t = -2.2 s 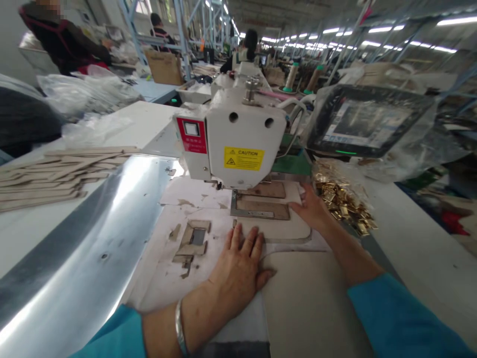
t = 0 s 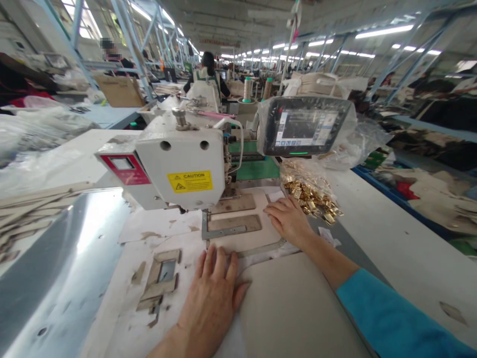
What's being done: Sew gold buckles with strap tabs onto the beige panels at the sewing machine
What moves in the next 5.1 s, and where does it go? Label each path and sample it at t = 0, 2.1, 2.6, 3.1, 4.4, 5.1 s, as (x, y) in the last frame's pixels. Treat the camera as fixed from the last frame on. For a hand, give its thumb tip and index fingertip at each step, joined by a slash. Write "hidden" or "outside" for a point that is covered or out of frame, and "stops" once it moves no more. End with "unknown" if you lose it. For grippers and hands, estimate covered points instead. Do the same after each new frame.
gold buckle: hidden hidden (293, 217) (267, 231) (263, 268) (265, 256)

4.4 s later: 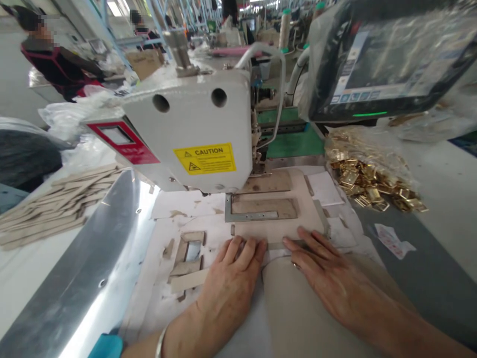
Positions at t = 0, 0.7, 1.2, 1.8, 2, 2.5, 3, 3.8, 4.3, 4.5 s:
beige rounded panel: (277, 214) (273, 215) (267, 230) stops
gold buckle: (296, 266) (301, 254) (302, 228) (299, 205) (293, 198) stops
beige strap tab: (205, 277) (205, 276) (263, 250) (267, 209) (266, 203) (266, 200) stops
left hand: (248, 269)/(265, 245) (247, 265)/(262, 244) (275, 250)/(283, 247) (288, 237)/(281, 206) (285, 229)/(273, 199) (282, 227)/(265, 197) (273, 223)/(264, 198) (275, 221)/(268, 198) (275, 221)/(269, 198) unknown
right hand: (311, 267)/(282, 252) (309, 257)/(291, 244) (306, 234)/(294, 231) (290, 205)/(296, 212) (280, 198)/(294, 203) (280, 195)/(295, 200) (279, 196)/(296, 195) (286, 192)/(292, 194) (284, 197)/(297, 195) (285, 197)/(298, 194)

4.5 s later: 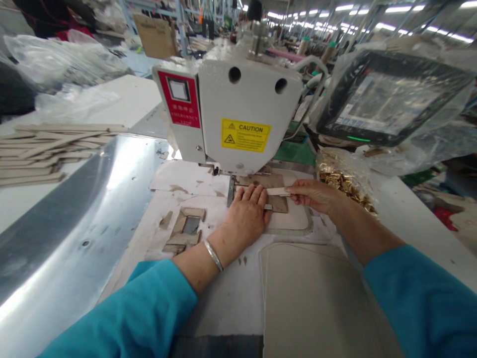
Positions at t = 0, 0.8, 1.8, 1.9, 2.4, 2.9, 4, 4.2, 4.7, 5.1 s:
beige rounded panel: (277, 209) (277, 209) (277, 209) (277, 209) (277, 209) (277, 209) (277, 209) (282, 200) (392, 201) hidden
beige rounded panel: (317, 298) (317, 298) (317, 298) (317, 298) (317, 298) (317, 298) (317, 298) (317, 298) (317, 298) (366, 338)
gold buckle: (289, 192) (287, 193) (284, 193) (280, 193) (255, 191) (249, 184) (287, 190) (289, 190) (396, 192) hidden
beige strap tab: (268, 192) (259, 192) (259, 191) (254, 190) (230, 187) (224, 182) (261, 187) (262, 186) (334, 192) hidden
right hand: (282, 192)/(293, 191) (283, 194)/(289, 194) (282, 193)/(287, 196) (278, 192)/(282, 196) (254, 189)/(258, 193) (247, 185)/(248, 188) (285, 188)/(288, 189) (286, 190)/(289, 190) (380, 197)/(381, 201) unknown

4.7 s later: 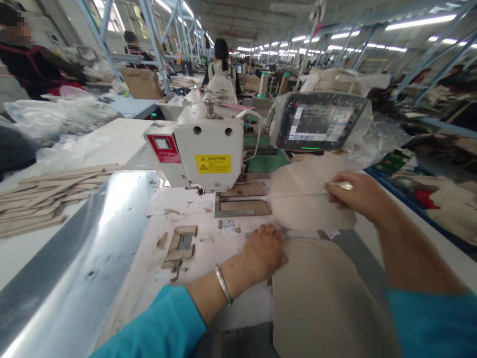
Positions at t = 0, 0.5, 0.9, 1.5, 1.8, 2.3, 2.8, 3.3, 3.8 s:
beige rounded panel: (324, 296) (324, 301) (322, 281) (260, 211) (258, 212) (256, 211) stops
left hand: (286, 259)/(279, 243) (288, 260)/(294, 261) (259, 245)/(269, 224) (262, 265)/(248, 234) (258, 263)/(240, 230) (258, 264)/(239, 231) (254, 260)/(240, 232) (253, 259)/(241, 234) (254, 256)/(243, 233)

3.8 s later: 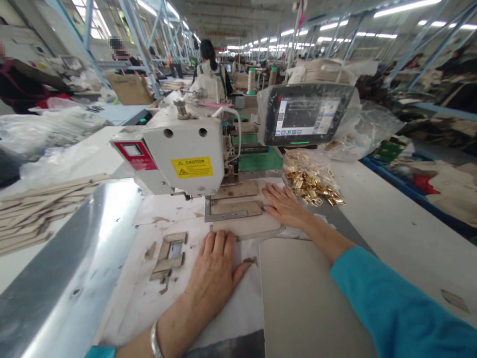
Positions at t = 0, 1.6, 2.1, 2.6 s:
left hand: (246, 259)/(234, 236) (241, 259)/(238, 236) (87, 249)/(94, 249) (39, 236)/(37, 249)
right hand: (265, 206)/(263, 191) (318, 198)/(318, 193) unknown

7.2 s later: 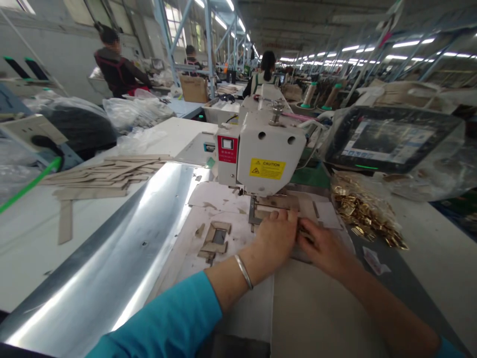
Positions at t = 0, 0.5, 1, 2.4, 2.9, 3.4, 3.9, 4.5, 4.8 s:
gold buckle: (301, 229) (303, 213) (299, 212) (304, 213) stops
beige strap tab: (274, 211) (283, 212) (281, 211) (284, 211) (284, 211) (283, 211) (278, 211) stops
left hand: (292, 229)/(295, 215) (293, 234)/(283, 209) (290, 232)/(280, 207) (289, 231)/(284, 210) unknown
right hand: (297, 234)/(292, 229) (295, 211)/(304, 215) (296, 209)/(301, 211) (298, 210)/(306, 209) (296, 210)/(306, 210) (291, 212)/(305, 214) (293, 213)/(304, 215) (301, 214)/(303, 215) (299, 214)/(302, 215)

